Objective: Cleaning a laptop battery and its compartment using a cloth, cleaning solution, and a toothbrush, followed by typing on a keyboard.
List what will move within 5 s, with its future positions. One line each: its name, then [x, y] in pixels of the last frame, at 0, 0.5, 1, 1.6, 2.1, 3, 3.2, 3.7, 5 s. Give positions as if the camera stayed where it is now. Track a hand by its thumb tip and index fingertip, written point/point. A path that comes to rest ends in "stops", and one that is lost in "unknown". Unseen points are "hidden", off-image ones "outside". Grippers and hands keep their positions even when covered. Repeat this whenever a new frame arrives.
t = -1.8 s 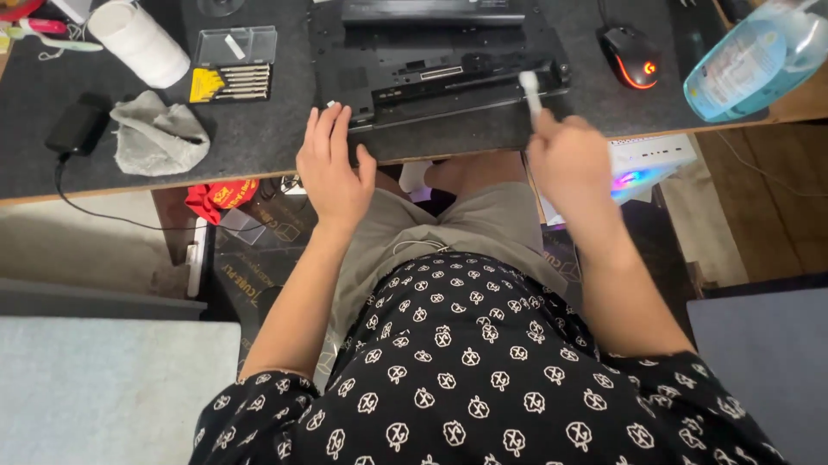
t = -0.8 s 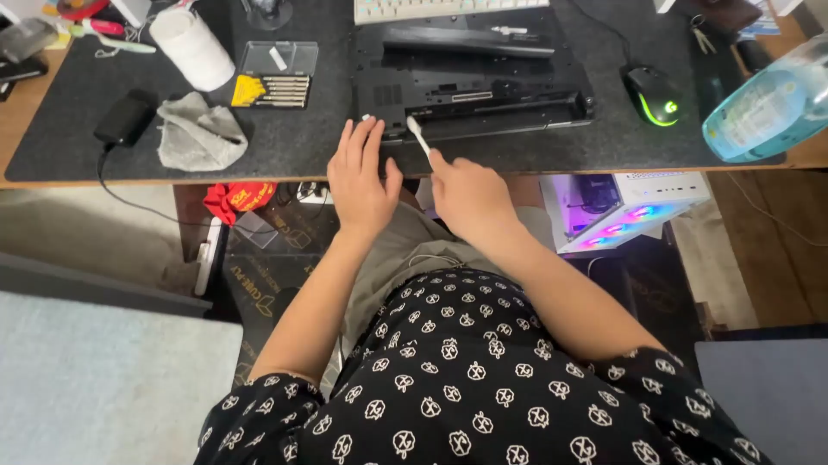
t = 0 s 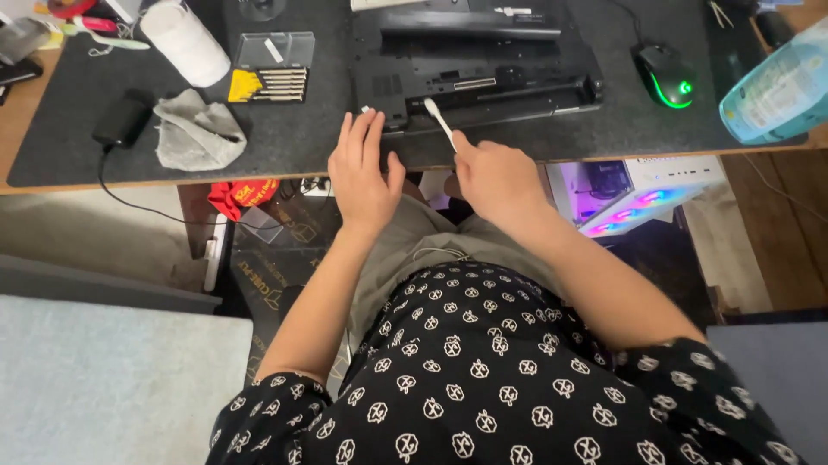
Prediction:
white toothbrush: [453, 139] [483, 99] [525, 98] [484, 99] [526, 85] [518, 103] [463, 134] [487, 111] [417, 136]
right hand: [463, 157]/[456, 147] [521, 95]/[490, 96] [558, 100]/[521, 92] [534, 103]/[492, 89] [571, 89]/[533, 75] [546, 109]/[524, 100] [488, 150]/[478, 122] [492, 133]/[486, 113] [432, 161]/[425, 132]

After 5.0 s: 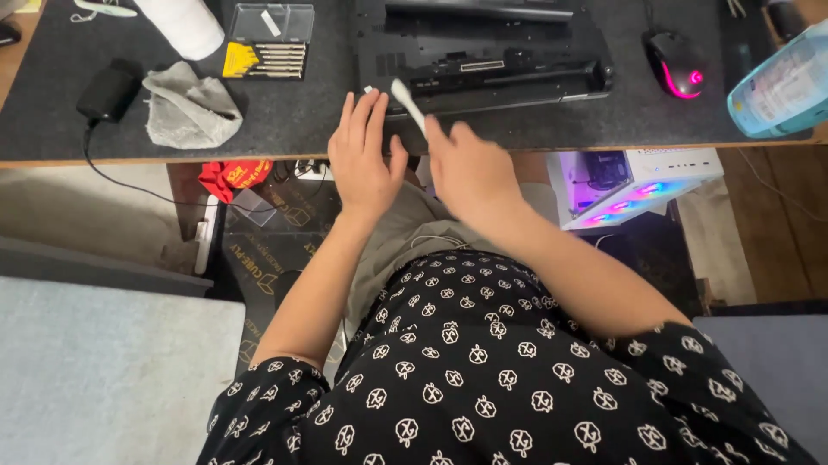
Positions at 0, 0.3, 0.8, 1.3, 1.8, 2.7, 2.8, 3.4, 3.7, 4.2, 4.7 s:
white toothbrush: [422, 123] [415, 113] [421, 129] [428, 103] [433, 120] [429, 103] [436, 104] [497, 98] [460, 96] [471, 104] [464, 113]
right hand: [437, 150]/[430, 119] [428, 145]/[421, 115] [434, 156]/[428, 126] [438, 131]/[434, 103] [441, 143]/[437, 113] [441, 131]/[435, 100] [453, 133]/[448, 98] [498, 126]/[497, 97] [468, 125]/[465, 99] [479, 128]/[474, 102] [469, 140]/[465, 112]

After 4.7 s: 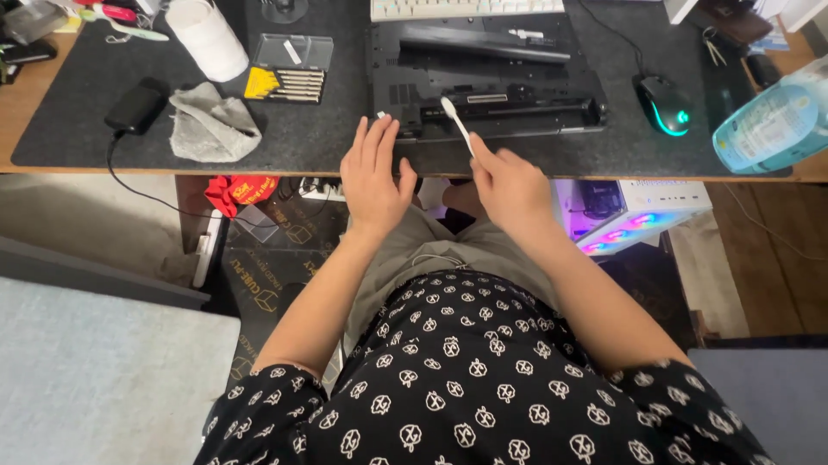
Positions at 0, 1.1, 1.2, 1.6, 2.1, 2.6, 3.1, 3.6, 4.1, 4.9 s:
white toothbrush: [468, 139] [458, 151] [448, 145] [473, 115] [474, 121] [579, 119] [580, 145] [584, 147] [499, 159] [475, 164]
right hand: [473, 164]/[469, 139] [464, 173]/[458, 150] [456, 165]/[449, 145] [512, 116]/[480, 106] [509, 127]/[479, 118] [590, 161]/[578, 113] [563, 261]/[581, 148] [567, 167]/[569, 154] [499, 177]/[493, 157] [482, 183]/[472, 167]

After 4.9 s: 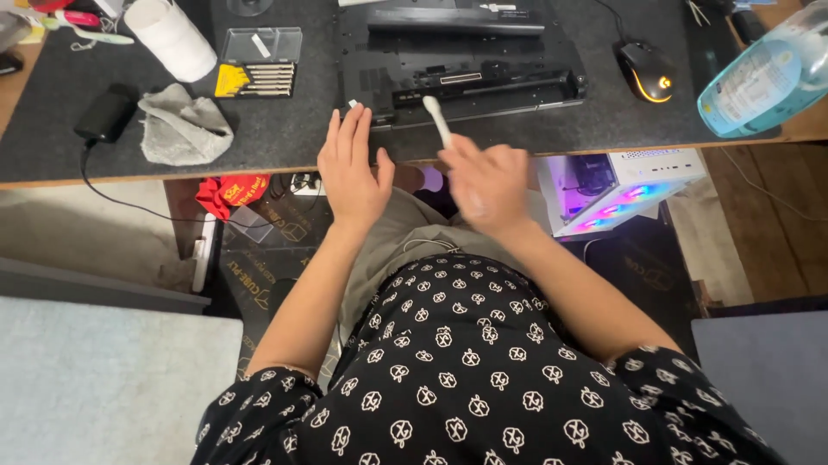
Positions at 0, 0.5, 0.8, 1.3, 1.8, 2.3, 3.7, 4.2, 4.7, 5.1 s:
white toothbrush: [450, 149] [436, 147] [494, 141] [415, 155] [524, 132] [516, 138] [475, 139] [508, 140] [501, 138] [531, 131]
right hand: [459, 167]/[447, 151] [438, 169]/[429, 155] [499, 161]/[485, 148] [420, 175]/[407, 162] [516, 149]/[506, 139] [516, 153]/[503, 139] [475, 158]/[463, 148] [507, 154]/[492, 144] [505, 154]/[492, 141] [522, 132]/[515, 128]

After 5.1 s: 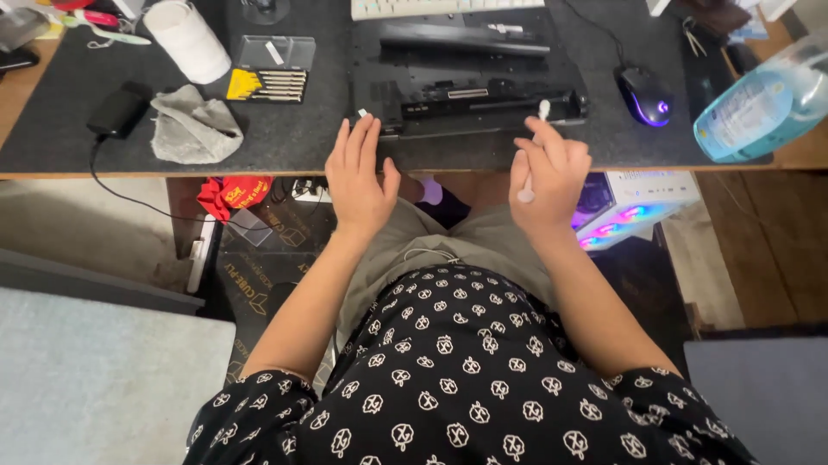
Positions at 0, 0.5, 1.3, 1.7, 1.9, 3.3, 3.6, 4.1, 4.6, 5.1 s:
white toothbrush: [534, 146] [486, 120] [458, 111] [499, 106] [508, 107] [470, 158] [556, 145] [528, 147] [460, 159] [418, 163]
right hand: [525, 146]/[518, 142] [430, 135]/[462, 123] [417, 113]/[430, 110] [457, 105]/[474, 108] [464, 112]/[480, 111] [441, 176]/[462, 190] [521, 152]/[533, 174] [492, 158]/[504, 179] [434, 175]/[452, 190] [393, 184]/[409, 199]

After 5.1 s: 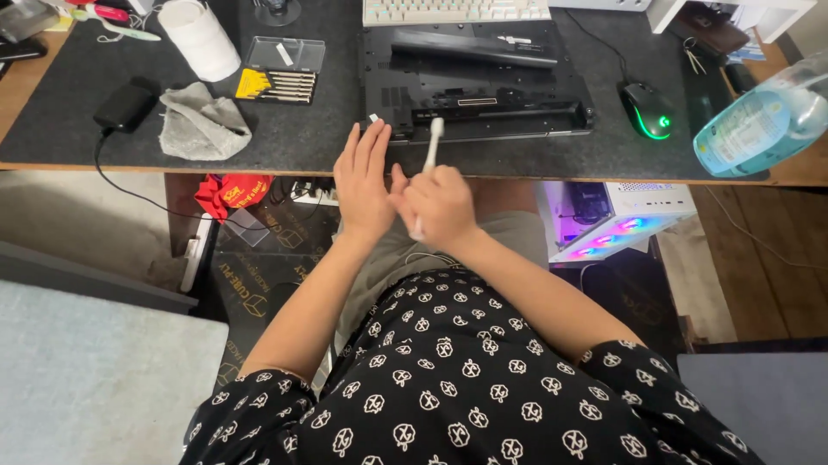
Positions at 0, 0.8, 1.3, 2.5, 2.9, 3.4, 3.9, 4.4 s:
white toothbrush: [428, 171] [442, 167] [520, 145] [485, 127] [555, 131] [574, 144] [552, 156] [556, 153]
left hand: [395, 164]/[389, 128] [394, 166]/[389, 130] [395, 167]/[388, 130] [396, 166]/[390, 129] [396, 165]/[390, 129] [395, 166]/[389, 129] [395, 166]/[389, 129] [296, 157]/[328, 176]
right hand: [404, 190]/[418, 205] [411, 188]/[427, 196] [519, 179]/[507, 154] [489, 128]/[490, 124] [553, 133]/[558, 131] [574, 145]/[572, 140] [550, 159]/[549, 150] [556, 162]/[551, 146]

